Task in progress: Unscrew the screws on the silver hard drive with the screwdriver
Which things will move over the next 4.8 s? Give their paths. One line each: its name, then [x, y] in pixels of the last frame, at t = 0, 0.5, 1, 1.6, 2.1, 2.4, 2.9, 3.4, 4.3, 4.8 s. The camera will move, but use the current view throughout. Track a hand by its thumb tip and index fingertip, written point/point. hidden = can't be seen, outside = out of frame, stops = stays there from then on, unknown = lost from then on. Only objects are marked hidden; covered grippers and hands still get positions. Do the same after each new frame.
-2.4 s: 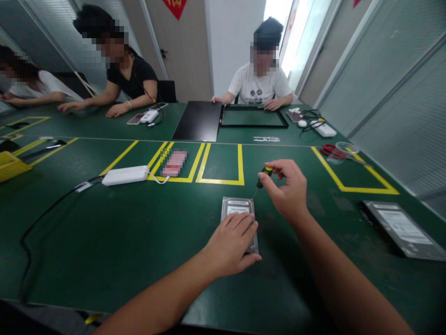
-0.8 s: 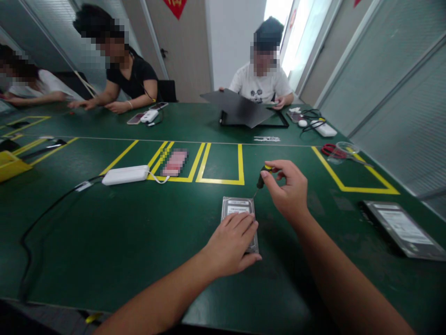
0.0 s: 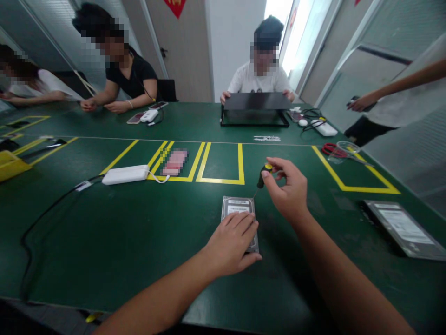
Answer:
black and yellow screwdriver: [261, 181] [258, 181] [254, 183] [268, 236] [277, 234] [277, 235] [285, 234] [284, 237] [273, 229] [273, 229]
left hand: [262, 259]/[260, 224] [262, 259]/[260, 224] [261, 259]/[260, 225] [255, 260]/[260, 227] [253, 262]/[260, 229] [254, 261]/[260, 230] [254, 260]/[260, 230] [245, 259]/[260, 236] [244, 257]/[260, 236] [244, 256]/[260, 235]
right hand: [266, 173]/[265, 161] [261, 178]/[262, 165] [254, 181]/[254, 182] [275, 196]/[274, 191] [289, 223]/[274, 207] [293, 223]/[273, 206] [292, 219]/[273, 208] [293, 219]/[276, 208] [355, 228]/[351, 225] [371, 230]/[359, 221]

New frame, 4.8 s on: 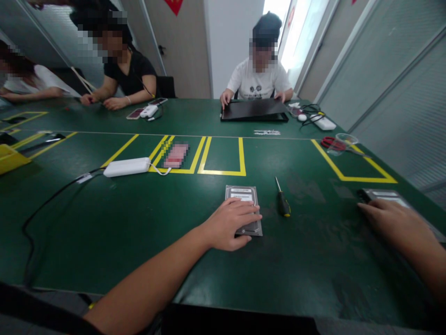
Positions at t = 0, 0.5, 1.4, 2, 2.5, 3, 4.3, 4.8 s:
left hand: [248, 238]/[263, 218] [248, 239]/[263, 219] [240, 208]/[237, 202] [245, 212]/[247, 211] [243, 211]/[246, 209] [231, 201]/[235, 200] [228, 194]/[228, 195] [233, 198]/[233, 201]
right hand: [370, 214]/[358, 207] [373, 210]/[364, 209] [251, 203]/[249, 208] [244, 210]/[248, 212] [246, 207]/[246, 212] [237, 232]/[230, 220] [242, 229]/[233, 210] [242, 229]/[233, 211]

